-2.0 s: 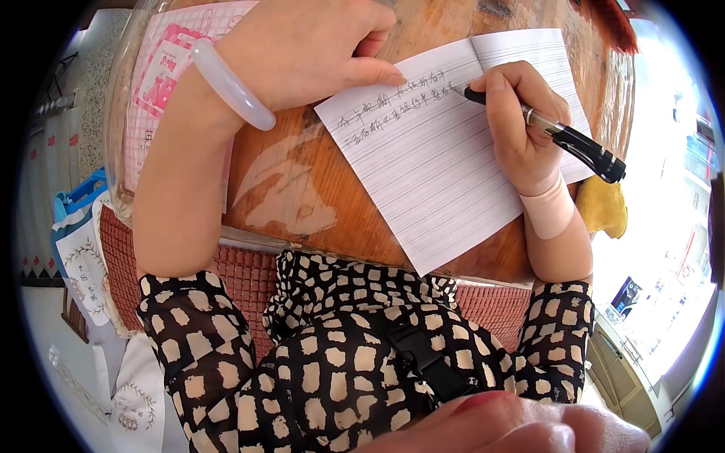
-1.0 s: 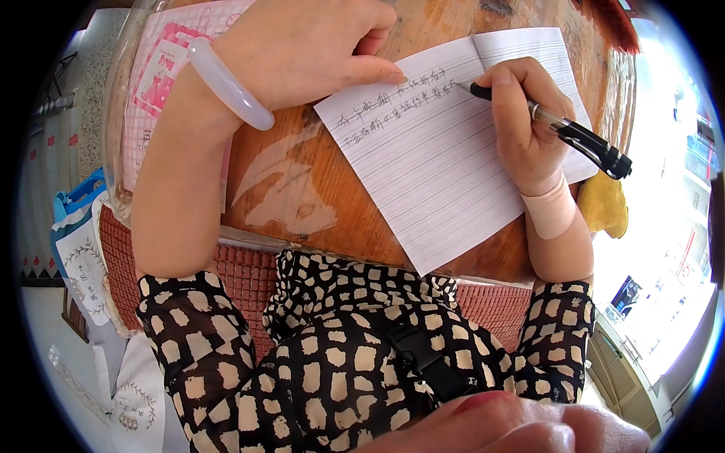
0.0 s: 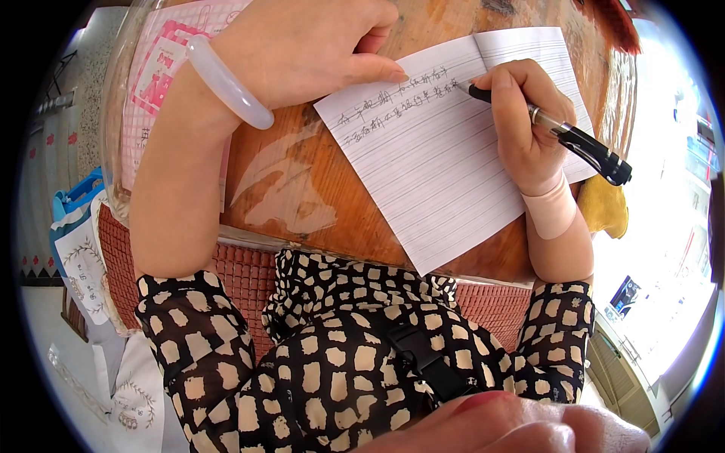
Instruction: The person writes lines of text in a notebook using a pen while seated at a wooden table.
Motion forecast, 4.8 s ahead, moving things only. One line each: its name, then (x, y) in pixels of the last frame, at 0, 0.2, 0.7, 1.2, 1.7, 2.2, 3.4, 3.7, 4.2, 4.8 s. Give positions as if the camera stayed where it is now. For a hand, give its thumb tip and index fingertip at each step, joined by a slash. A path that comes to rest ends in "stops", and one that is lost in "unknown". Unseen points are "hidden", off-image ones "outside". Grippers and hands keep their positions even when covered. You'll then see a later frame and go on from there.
black and clear pen: (546, 122) (547, 122) (549, 122) (549, 118) (551, 115) (552, 116) (564, 118) (557, 106) (547, 93) (540, 87)
right hand: (493, 75)/(486, 86) (494, 75)/(487, 87) (497, 76)/(488, 88) (499, 71)/(491, 81) (503, 70)/(494, 80) (500, 70)/(493, 81) (519, 64)/(509, 72) (514, 53)/(505, 62) (509, 50)/(499, 60) (500, 48)/(496, 59)

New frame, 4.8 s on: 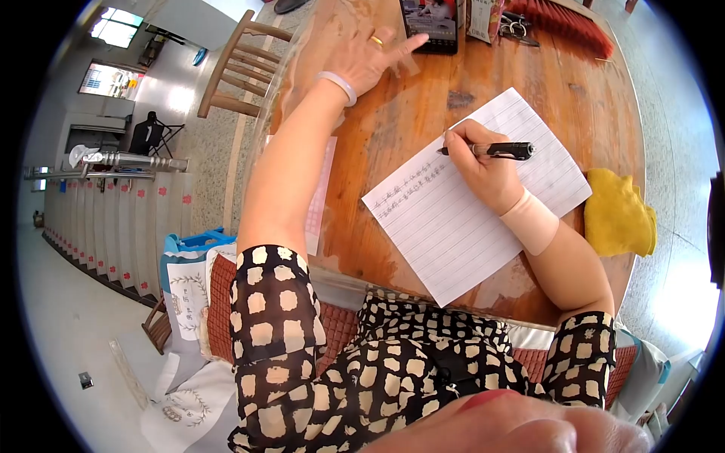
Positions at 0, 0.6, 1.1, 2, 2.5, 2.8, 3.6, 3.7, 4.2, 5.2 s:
black and clear pen: (487, 149) (486, 150) (486, 150) (494, 144) (500, 141) (503, 140) (499, 187) (493, 198) (438, 245) (479, 205)
left hand: (373, 50)/(422, 37) (378, 45)/(428, 38) (355, 56)/(404, 44) (422, 168)/(409, 164) (429, 174)/(419, 166) (422, 165)/(411, 156) (411, 168)/(400, 163) (403, 171)/(391, 164) (399, 174)/(388, 167) (399, 177)/(382, 171)
right hand: (447, 138)/(451, 145) (448, 138)/(452, 145) (448, 136)/(452, 146) (454, 130)/(454, 139) (461, 125)/(456, 133) (466, 125)/(459, 133) (460, 171)/(461, 175) (454, 181)/(457, 182) (424, 239)/(410, 227) (453, 184)/(451, 183)

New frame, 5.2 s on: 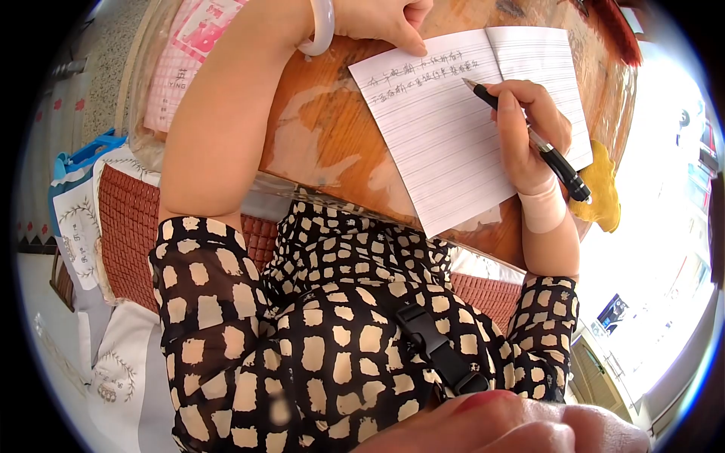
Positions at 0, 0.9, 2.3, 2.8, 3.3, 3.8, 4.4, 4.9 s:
black and clear pen: (528, 134) (549, 114) (540, 141) (473, 154) (460, 157) (464, 157) (465, 158) (470, 153)
right hand: (500, 94)/(497, 92) (520, 77)/(511, 75) (530, 93)/(483, 87) (430, 117)/(424, 116) (417, 121)/(416, 123) (418, 121)/(418, 123) stops

